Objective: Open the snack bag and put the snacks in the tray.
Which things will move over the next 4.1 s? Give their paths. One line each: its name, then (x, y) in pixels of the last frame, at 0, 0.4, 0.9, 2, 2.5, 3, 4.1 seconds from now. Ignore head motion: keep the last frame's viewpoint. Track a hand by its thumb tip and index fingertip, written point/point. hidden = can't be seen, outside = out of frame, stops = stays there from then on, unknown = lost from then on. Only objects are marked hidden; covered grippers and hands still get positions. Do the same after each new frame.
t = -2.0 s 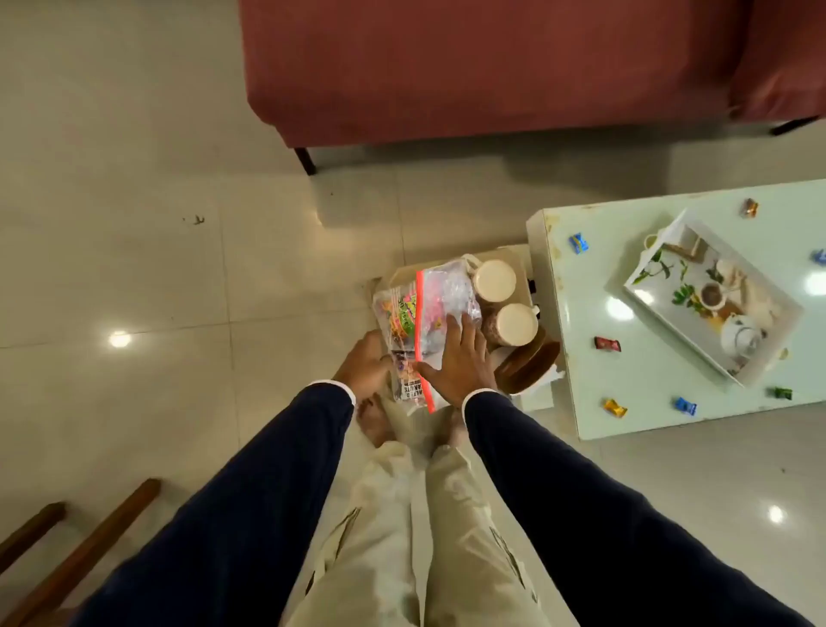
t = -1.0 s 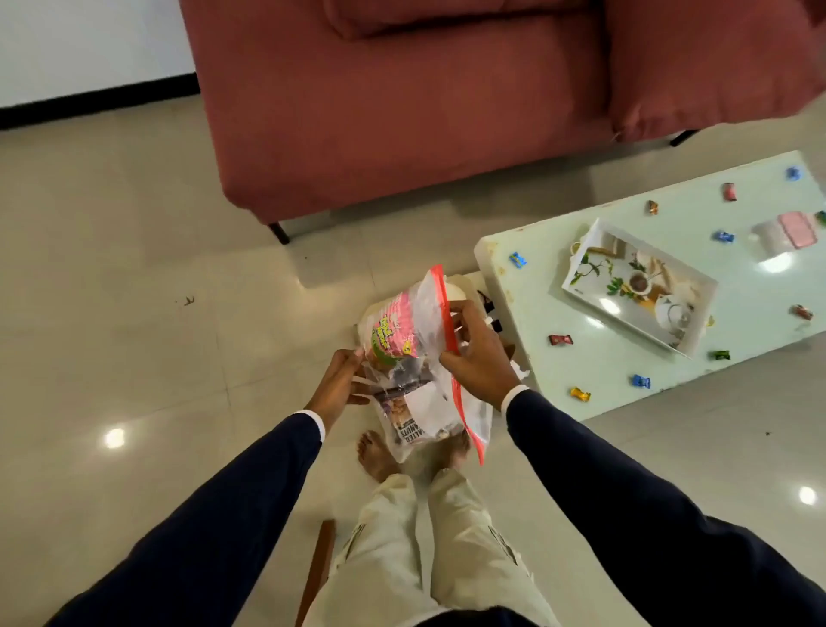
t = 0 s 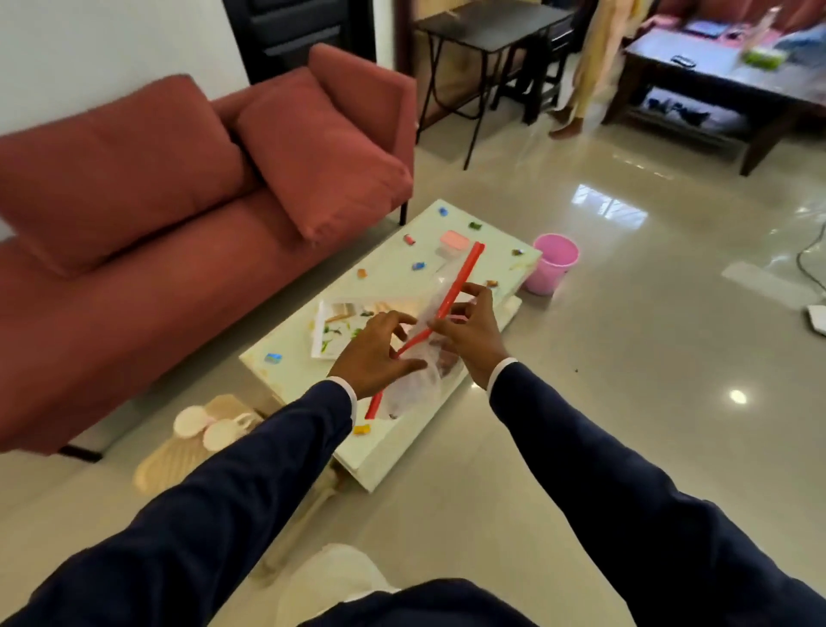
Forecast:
clear zip bag with red seal: (426, 343) (494, 307) (475, 251) (434, 204) (434, 198) (437, 186) (437, 183)
dark-edged salted peanuts packet: (375, 388) (477, 338) (446, 262) hidden hidden hidden hidden
left hand: (430, 361)/(415, 322) (469, 295)/(473, 279) (470, 219)/(466, 205) (417, 186)/(417, 191) (409, 184)/(409, 188) (406, 177)/(408, 180) (401, 171)/(405, 179)
right hand: (428, 319)/(454, 289) (515, 288)/(534, 265) (495, 229)/(488, 233) (424, 181)/(415, 180) (412, 176)/(405, 180) (417, 168)/(407, 169) (408, 166)/(412, 166)

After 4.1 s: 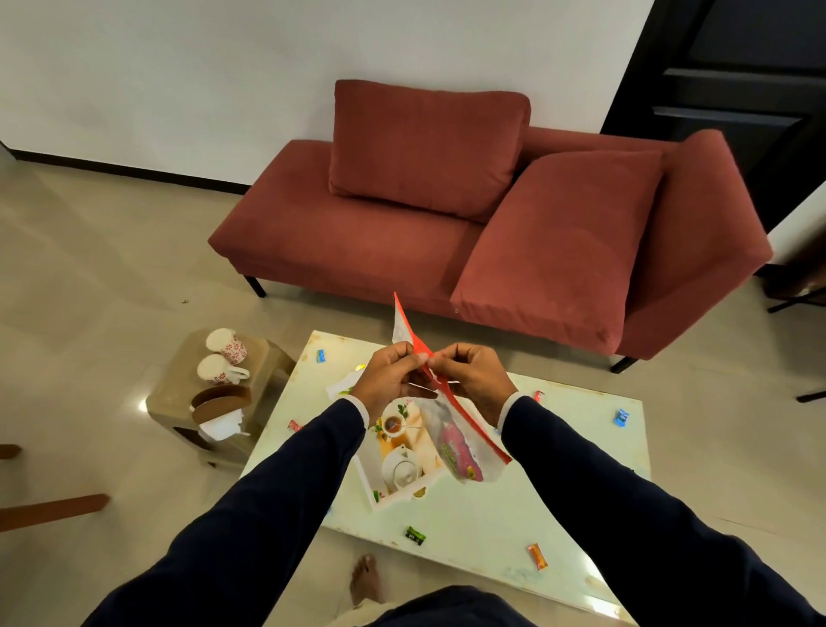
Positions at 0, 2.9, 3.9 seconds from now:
clear zip bag with red seal: (445, 414) (403, 261) (245, 330)
pink and white snack packet: hidden (398, 257) (377, 347)
dark-edged salted peanuts packet: hidden (326, 268) (186, 331)
red and yellow aloo bhujia packet: hidden (311, 305) (183, 358)
left hand: (423, 358)/(427, 368) (309, 300)/(328, 298) (178, 350)/(194, 354)
right hand: (429, 362)/(431, 368) (454, 208)/(472, 224) (385, 340)/(391, 341)

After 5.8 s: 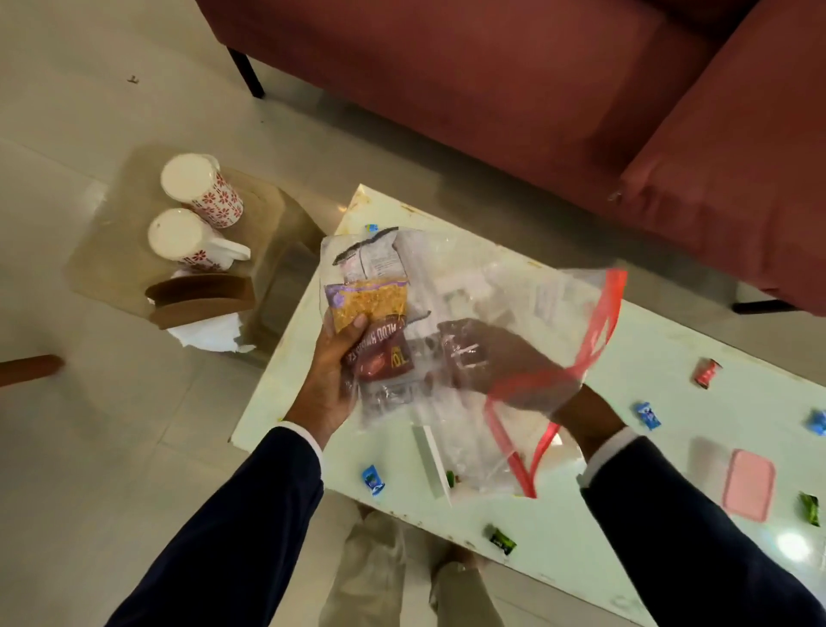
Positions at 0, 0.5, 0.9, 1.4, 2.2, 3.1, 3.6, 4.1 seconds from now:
clear zip bag with red seal: (429, 322) (450, 359) (418, 309) (415, 296) (320, 262) (412, 326) (423, 353) (434, 379)
pink and white snack packet: (369, 361) (404, 379) (411, 341) (444, 313) (515, 299) (484, 280) stops
dark-edged salted peanuts packet: (318, 253) (352, 269) (310, 263) (306, 269) (220, 269) (304, 292) (380, 315) (456, 338)
red and yellow aloo bhujia packet: (316, 314) (348, 335) (333, 323) (330, 335) (247, 328) (317, 351) (335, 369) (353, 385)

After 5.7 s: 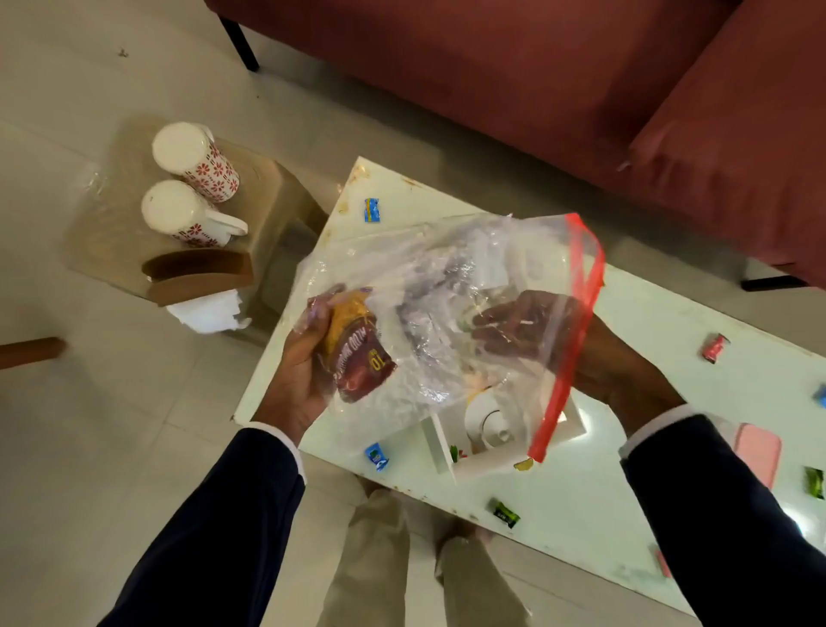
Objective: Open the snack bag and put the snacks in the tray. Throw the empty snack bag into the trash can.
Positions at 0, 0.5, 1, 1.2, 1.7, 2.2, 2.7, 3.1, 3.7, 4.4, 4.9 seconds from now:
clear zip bag with red seal: (445, 330) (501, 372) (493, 396) (397, 339) (319, 309) (340, 334) (366, 341) (434, 385) (710, 578) outside outside
red and yellow aloo bhujia packet: (355, 346) (431, 361) (427, 390) (493, 306) (498, 295) (489, 300) (502, 304) stops
left hand: (326, 306)/(347, 294) (392, 325)/(408, 314) (388, 310)/(392, 302) (308, 301)/(320, 288) (222, 332)/(242, 304) (246, 330)/(262, 314) (261, 304)/(288, 291) (379, 330)/(389, 318) outside/(679, 423) outside outside

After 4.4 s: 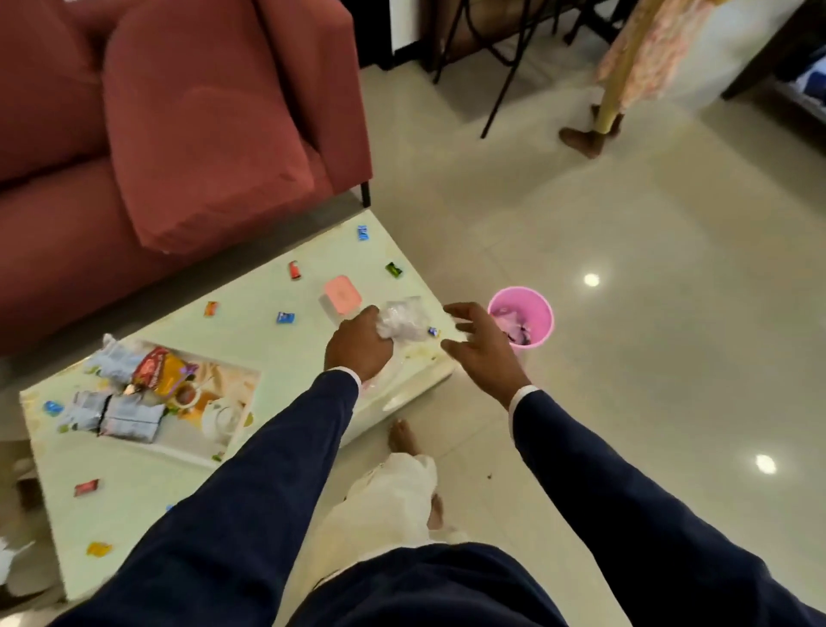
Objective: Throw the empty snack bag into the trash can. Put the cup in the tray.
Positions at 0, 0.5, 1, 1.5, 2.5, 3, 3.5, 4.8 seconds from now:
clear zip bag with red seal: (400, 326) (514, 303) (511, 288) (525, 299) (511, 320) (511, 320) (511, 320) hidden
left hand: (383, 336)/(382, 327) (514, 308)/(491, 289) (517, 286)/(504, 267) (533, 307)/(528, 294) (508, 304)/(504, 296) (463, 264)/(429, 251) (267, 372)/(209, 369) outside
right hand: (441, 345)/(447, 311) (506, 307)/(520, 283) (538, 278)/(547, 278) (537, 298)/(542, 287) (533, 308)/(524, 291) (466, 260)/(447, 221) (285, 347)/(228, 305) outside

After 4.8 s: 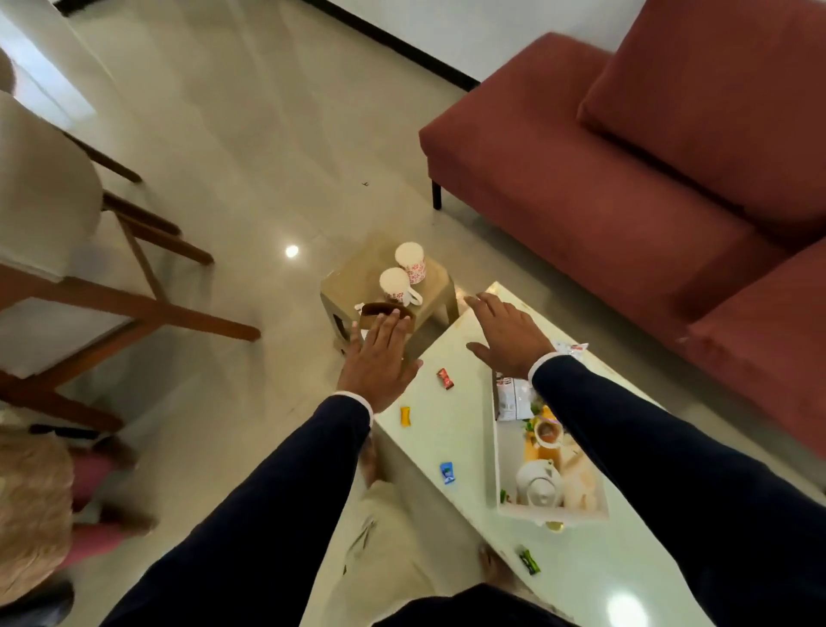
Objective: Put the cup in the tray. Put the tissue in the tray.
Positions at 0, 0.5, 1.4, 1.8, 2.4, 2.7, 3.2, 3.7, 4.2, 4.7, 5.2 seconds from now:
white mug with red flowers: (396, 286) (396, 286) (403, 269) (477, 366) (527, 444) (521, 436) (524, 427) stops
white mug with red flowers: (410, 261) (410, 261) (468, 258) (571, 405) (577, 439) (564, 430) (562, 420) stops
brown wooden napkin holder: (385, 313) (385, 313) (385, 313) (385, 313) (385, 313) (385, 313) (385, 313) (385, 313) (385, 313) (385, 306) (360, 303)
left hand: (418, 354)/(405, 317) (391, 284)/(383, 261) (412, 282)/(397, 253) (473, 383)/(474, 344) (524, 464)/(536, 425) (521, 456)/(528, 416) (528, 450)/(529, 406) (449, 395)/(467, 382) (371, 330)/(364, 300) (375, 313)/(371, 297) (353, 312)/(343, 303)
right hand: (468, 345)/(470, 299) (406, 275)/(409, 244) (462, 268)/(486, 254) (579, 412)/(572, 416) (562, 449)/(596, 436) (552, 445)/(583, 422) (543, 428)/(580, 413) (488, 378)/(493, 372) (405, 345)/(409, 343) (379, 322)/(409, 338) (389, 330)/(409, 335)

